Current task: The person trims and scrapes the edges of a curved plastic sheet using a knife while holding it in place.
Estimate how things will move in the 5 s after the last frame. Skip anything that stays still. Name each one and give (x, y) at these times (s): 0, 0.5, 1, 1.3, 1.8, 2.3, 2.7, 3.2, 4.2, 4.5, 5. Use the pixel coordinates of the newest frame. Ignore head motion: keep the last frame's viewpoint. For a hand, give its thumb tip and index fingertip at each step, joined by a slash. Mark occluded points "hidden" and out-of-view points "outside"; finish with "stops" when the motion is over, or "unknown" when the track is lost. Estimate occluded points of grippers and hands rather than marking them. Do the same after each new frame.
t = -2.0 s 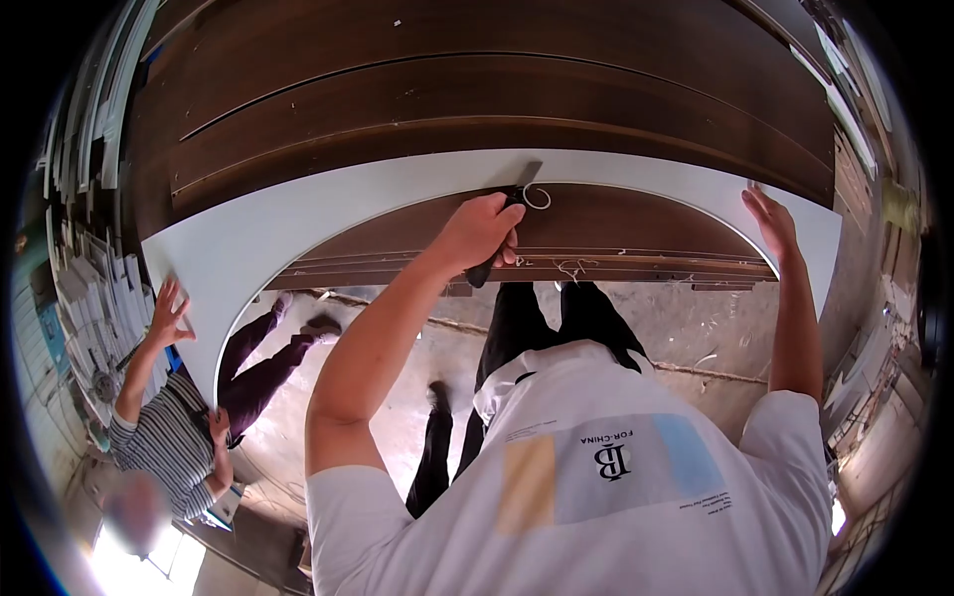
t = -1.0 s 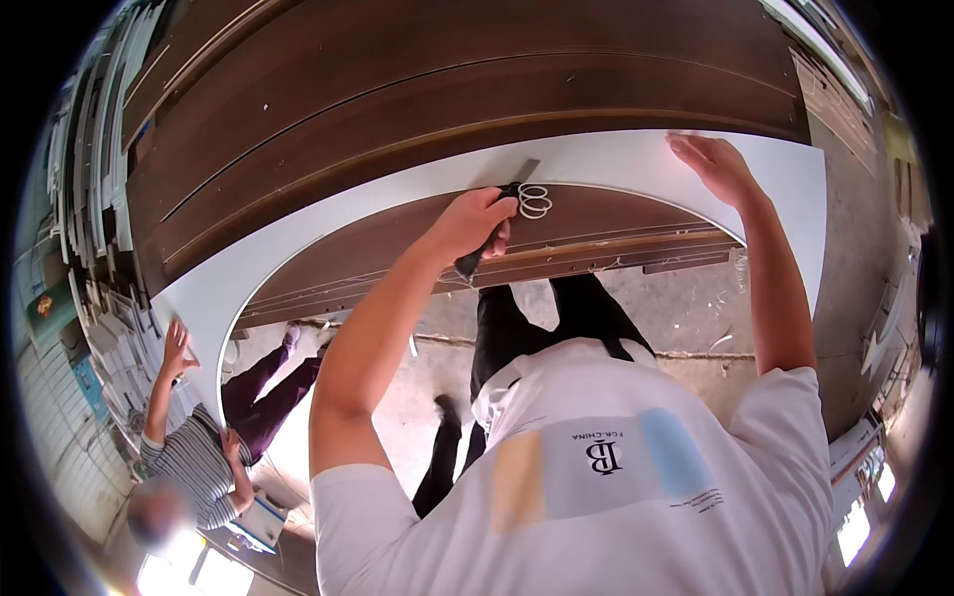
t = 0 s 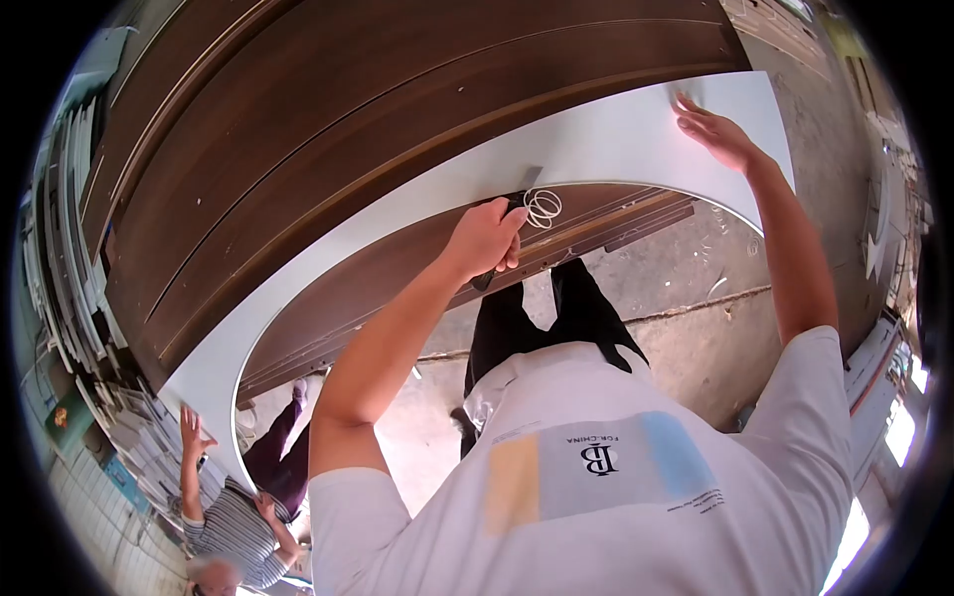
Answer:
black-handled utility knife: (513, 204) (614, 197) (665, 200) (702, 210) (740, 225) (733, 222) (759, 239) (776, 265) (761, 298) (736, 319) (720, 383)
left hand: (523, 215)/(518, 232) (624, 203)/(614, 219) (671, 207)/(661, 222) (707, 215)/(696, 229) (742, 230)/(734, 240) (736, 229)/(724, 235) (761, 248)/(750, 255) (779, 272)/(768, 274) (764, 306)/(753, 300) (743, 322)/(729, 322) (729, 386)/(717, 383)
right hand: (681, 121)/(676, 108) (687, 121)/(680, 106) (692, 127)/(682, 113) (692, 130)/(684, 113) (733, 140)/(714, 117) (793, 225)/(789, 240) (795, 225)/(795, 246) (800, 227)/(793, 241) (797, 244)/(789, 246) (786, 272)/(785, 269) (779, 261)/(778, 256)

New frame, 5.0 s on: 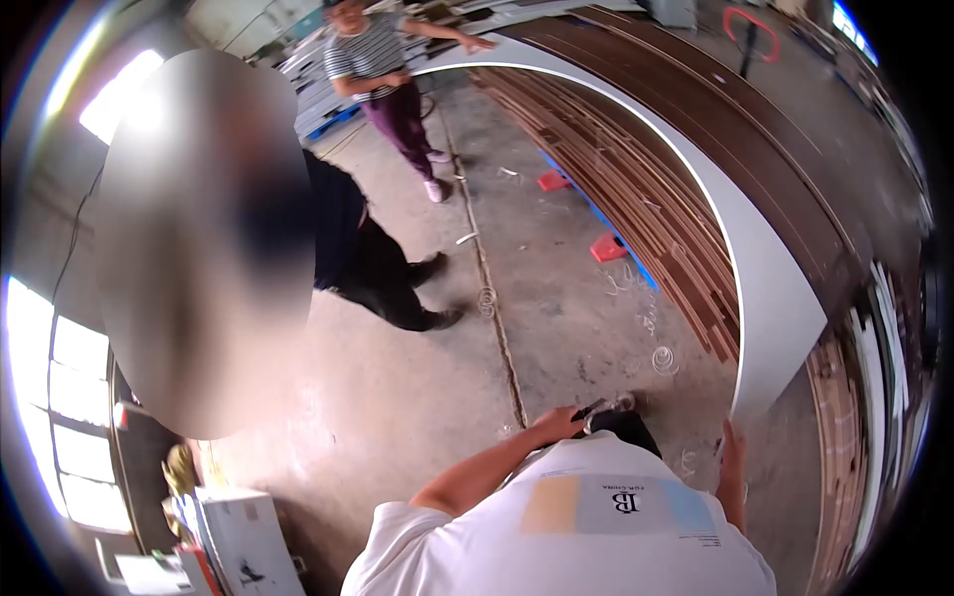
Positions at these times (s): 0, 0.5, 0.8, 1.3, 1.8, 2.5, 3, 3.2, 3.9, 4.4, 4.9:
black-handled utility knife: (583, 413) (568, 421) (591, 412) (594, 403) (600, 388) (568, 391) (544, 395) (536, 400) (561, 377) (536, 411) (571, 399)
left hand: (585, 423)/(576, 420) (575, 428)/(567, 431) (598, 421)/(589, 425) (601, 413)/(590, 415) (608, 395)/(598, 398) (579, 392)/(577, 401) (556, 394)/(555, 401) (549, 399)/(547, 408) (571, 371)/(569, 376) (540, 400)/(544, 405) (580, 394)/(581, 402)
right hand: (727, 420)/(725, 430) (726, 434)/(721, 440) (724, 444)/(718, 453) (826, 470)/(823, 464) unknown

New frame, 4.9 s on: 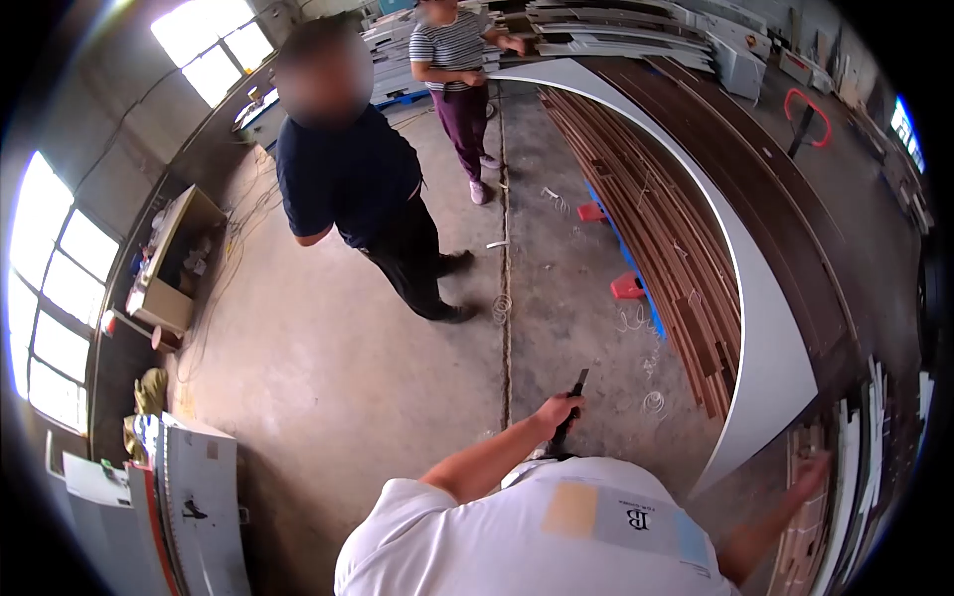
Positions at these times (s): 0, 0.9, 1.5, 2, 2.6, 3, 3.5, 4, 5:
black-handled utility knife: (572, 401) (721, 337) (620, 338) (587, 298) (669, 304) (709, 383) (706, 384) (666, 323) (632, 135)
white arch-shaped sheet: (680, 148) (692, 155) (673, 138) (665, 136) (709, 217) (739, 262) (728, 241) (693, 217) hidden
left hand: (583, 397)/(581, 406) (725, 345)/(714, 344) (627, 340)/(625, 346) (591, 296)/(591, 303) (679, 309)/(674, 316) (717, 398)/(709, 393) (713, 397)/(707, 393) (681, 318)/(681, 326) (633, 135)/(634, 130)
right hand: (821, 460)/(818, 452) (761, 429)/(756, 424) (761, 435)/(761, 428) (744, 448)/(756, 440) (738, 448)/(733, 450) (704, 471)/(691, 474) (678, 483)/(662, 488) (717, 459)/(708, 470) unknown

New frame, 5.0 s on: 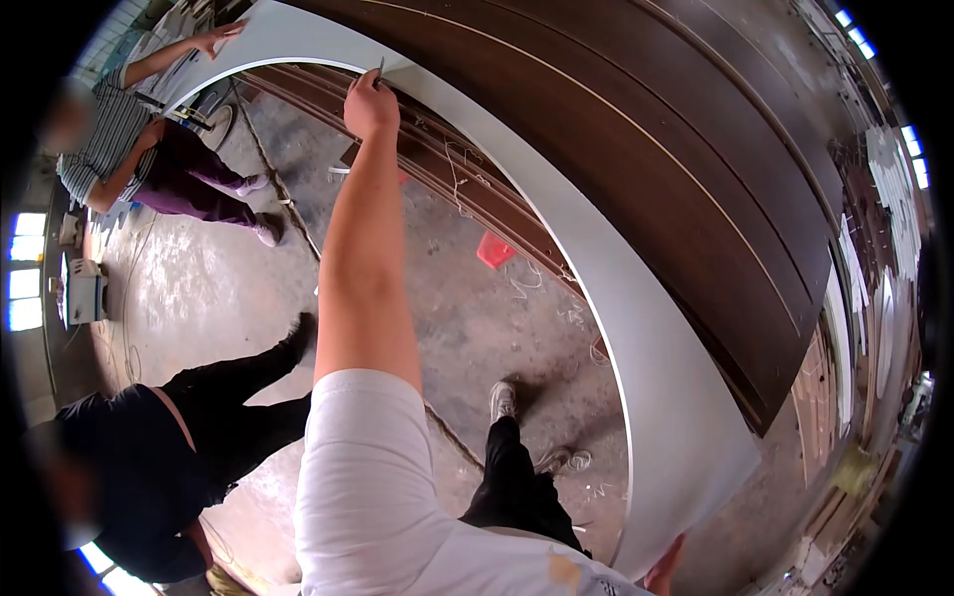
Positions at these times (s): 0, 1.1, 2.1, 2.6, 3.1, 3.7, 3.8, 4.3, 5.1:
black-handled utility knife: (376, 83) (423, 126) (504, 240) (582, 362) (541, 212) (595, 293) (596, 295) (647, 519) (644, 525)
white arch-shaped sheet: hidden hidden (540, 168) (555, 181) (567, 163) (598, 201) (600, 207) (669, 263) (686, 292)
left hand: (378, 83)/(375, 71) (430, 119)/(439, 107) (528, 232)/(533, 224) (606, 349)/(624, 341) (566, 210)/(578, 195) (603, 303)/(608, 288) (609, 295)/(615, 280) (663, 510)/(674, 505) (669, 523)/(682, 520)

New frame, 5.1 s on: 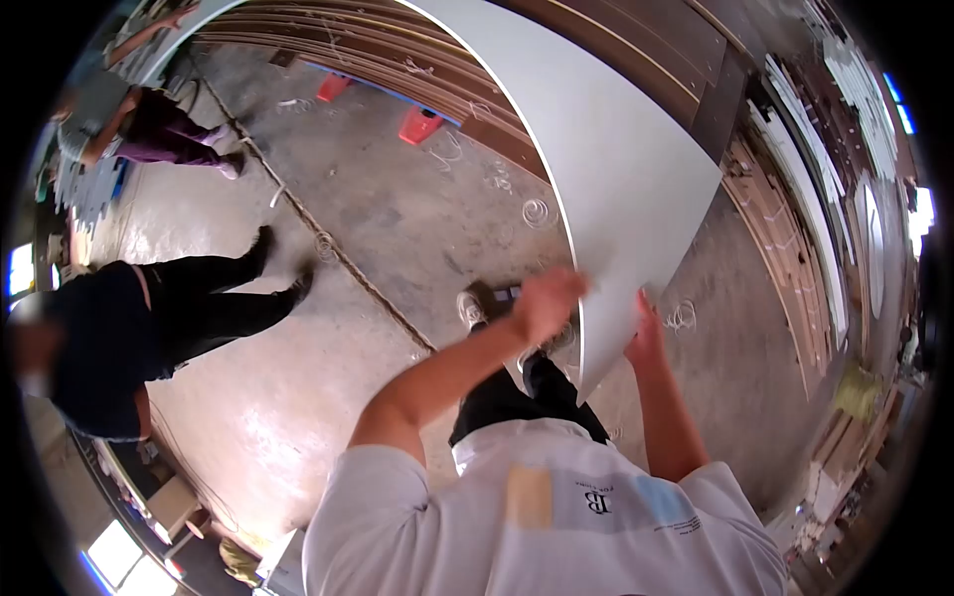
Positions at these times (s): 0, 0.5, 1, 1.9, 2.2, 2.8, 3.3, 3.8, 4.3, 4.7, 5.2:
black-handled utility knife: (537, 289) (519, 282) (467, 325) (510, 146) (547, 233) (533, 233) (555, 409) (560, 312) (548, 263) (559, 391) (514, 434)
white arch-shaped sheet: (465, 18) outside outside (530, 56) (579, 116) (607, 162) (615, 177) (625, 198) (619, 181) (622, 188) outside
left hand: (573, 290)/(588, 282) (519, 248)/(523, 256) (485, 330)/(473, 328) (534, 125)/(540, 114) (571, 224)/(589, 215) (567, 220)/(579, 210) (569, 404)/(578, 398) (584, 317)/(607, 309) (567, 259)/(574, 248) (582, 407)/(595, 397) (518, 406)/(517, 412)
right hand: (635, 294)/(631, 279) (649, 285)/(632, 274) (651, 281)/(631, 272) (644, 288)/(625, 279) (643, 286)/(623, 278) (643, 286)/(626, 275) (647, 286)/(627, 277) (646, 282)/(625, 275) (646, 281)/(626, 272) (645, 281)/(625, 274) (685, 247)/(664, 239)

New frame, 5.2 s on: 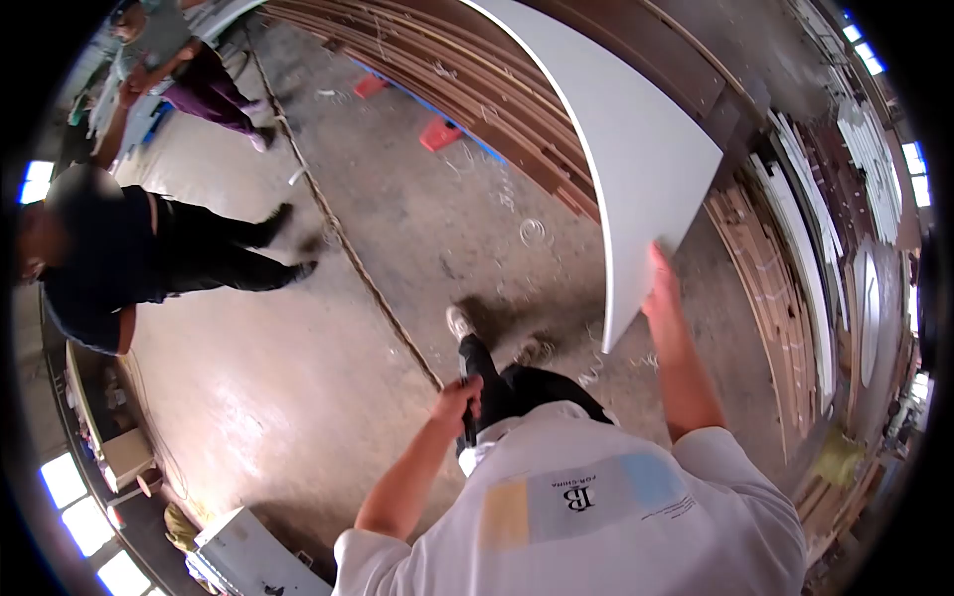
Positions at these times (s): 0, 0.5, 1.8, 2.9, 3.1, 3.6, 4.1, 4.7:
black-handled utility knife: (468, 405) (437, 356) (236, 95) (205, 34) (204, 30) (206, 25) (206, 29) (215, 20)
white arch-shaped sheet: (519, 18) outside outside stops
left hand: (476, 377)/(475, 384) (448, 344)/(448, 350) (241, 88)/(243, 92) (204, 33)/(209, 35) (202, 30)/(204, 33) (204, 25)/(203, 30) (205, 29)/(202, 34) (213, 20)/(209, 27)
right hand: (653, 242)/(635, 237) (683, 209)/(690, 213) outside outside stops

